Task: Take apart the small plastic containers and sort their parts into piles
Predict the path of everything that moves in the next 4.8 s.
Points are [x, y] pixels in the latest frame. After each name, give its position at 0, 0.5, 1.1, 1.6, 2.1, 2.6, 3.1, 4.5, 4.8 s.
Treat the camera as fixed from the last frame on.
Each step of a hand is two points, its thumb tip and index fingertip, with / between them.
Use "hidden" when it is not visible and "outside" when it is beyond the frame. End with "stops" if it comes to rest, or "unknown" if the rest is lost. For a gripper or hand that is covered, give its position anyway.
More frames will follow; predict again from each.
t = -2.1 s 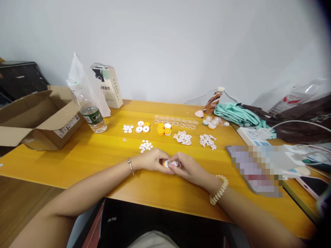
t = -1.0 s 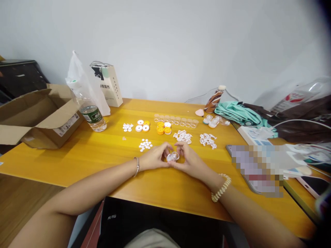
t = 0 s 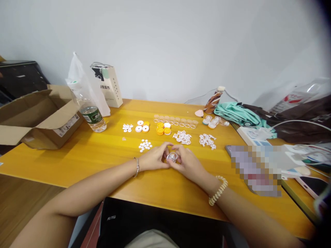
clear plastic dome cover: [173, 156] [173, 156] [173, 155] [173, 157] [171, 156] [193, 135] hidden hidden hidden
right hand: [171, 162]/[171, 150] [170, 162]/[169, 152] [168, 160]/[169, 153] [168, 160]/[170, 153] [169, 159]/[168, 153] [190, 137]/[196, 132] [205, 126]/[207, 126] [188, 117]/[187, 114] [187, 123]/[187, 117]

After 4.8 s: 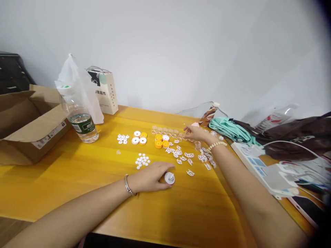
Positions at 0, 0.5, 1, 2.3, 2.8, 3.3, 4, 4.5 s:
small white plastic spindle: [170, 177] [171, 177] [171, 177] [180, 176] [184, 166] [178, 164] [175, 166] [174, 168]
left hand: [170, 187]/[176, 169] [171, 188]/[177, 169] [171, 187]/[177, 168] [172, 184]/[170, 178] [178, 196]/[172, 178] [177, 169]/[180, 161] [175, 173]/[178, 163] [173, 173]/[178, 165]
right hand: [185, 136]/[185, 130] [195, 145]/[199, 141] [200, 140]/[201, 137] [175, 175]/[177, 180] [183, 168]/[180, 160] [180, 167]/[183, 165] [179, 172]/[176, 167] [177, 172]/[171, 166]

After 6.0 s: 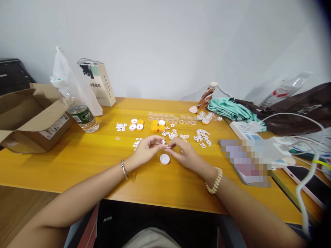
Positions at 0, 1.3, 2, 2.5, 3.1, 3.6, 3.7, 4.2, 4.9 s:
small white plastic spindle: [163, 142] [156, 135] [157, 136] [158, 137] [159, 139] [160, 139] [160, 140] [166, 144] [165, 143]
small white printed card: [168, 146] [177, 133] hidden hidden hidden hidden hidden hidden hidden
left hand: [165, 146]/[165, 141] [159, 138]/[157, 135] [159, 140]/[158, 136] [160, 141]/[159, 137] [161, 142]/[160, 139] [161, 143]/[161, 139] [161, 143]/[162, 139] [165, 146]/[170, 142] [165, 148]/[169, 139]
right hand: [168, 150]/[167, 148] [177, 134]/[175, 132] [172, 132]/[170, 134] [175, 134]/[169, 132] [169, 145]/[177, 129] [168, 136]/[170, 128] [167, 139]/[166, 135] [166, 148]/[168, 150] [169, 147]/[166, 146]

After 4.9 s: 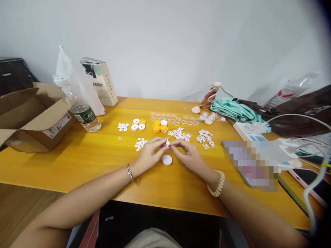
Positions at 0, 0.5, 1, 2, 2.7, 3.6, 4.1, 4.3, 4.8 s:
white round plastic disc: [168, 160] [168, 160] [168, 160] [168, 160] [168, 160] [167, 159] [167, 158] [168, 155] [157, 137]
small white printed card: [169, 144] [171, 149] [173, 149] [177, 142] [180, 132] hidden hidden hidden hidden
left hand: [168, 148]/[172, 139] [165, 152]/[173, 144] [167, 153]/[171, 147] [166, 145]/[166, 144] [167, 144]/[165, 142] [170, 165]/[171, 153] [169, 164]/[169, 156] [168, 160]/[168, 155] [157, 139]/[157, 138]
right hand: [172, 148]/[169, 147] [171, 148]/[169, 148] [172, 148]/[168, 148] [178, 139]/[176, 140] [180, 132]/[179, 134] [203, 137]/[207, 138] [168, 169]/[169, 158] [167, 164]/[170, 158] [167, 162]/[167, 155]

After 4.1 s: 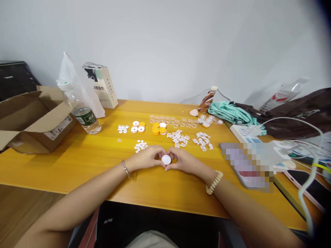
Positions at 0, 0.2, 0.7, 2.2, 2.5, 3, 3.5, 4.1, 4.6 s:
white round plastic disc: [166, 160] [167, 157] [156, 139] stops
small white plastic button: hidden hidden [167, 160] [160, 147] [142, 142] hidden hidden hidden hidden
left hand: [167, 165]/[167, 158] [167, 161]/[167, 156] [156, 141]/[156, 140] [159, 147]/[158, 148] [142, 141]/[141, 142] [163, 155]/[166, 154] [167, 160]/[169, 160] [167, 160]/[168, 159] [168, 159]/[167, 159]
right hand: [166, 170]/[168, 159] [166, 165]/[169, 160] [166, 164]/[166, 156] stops

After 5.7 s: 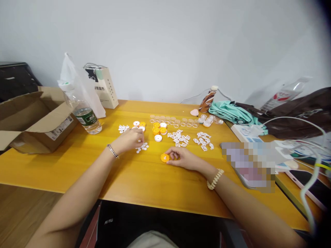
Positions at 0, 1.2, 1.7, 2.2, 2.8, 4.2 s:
left hand: [144, 142]/[142, 144] [166, 157]/[162, 158] [166, 157]/[163, 157] stops

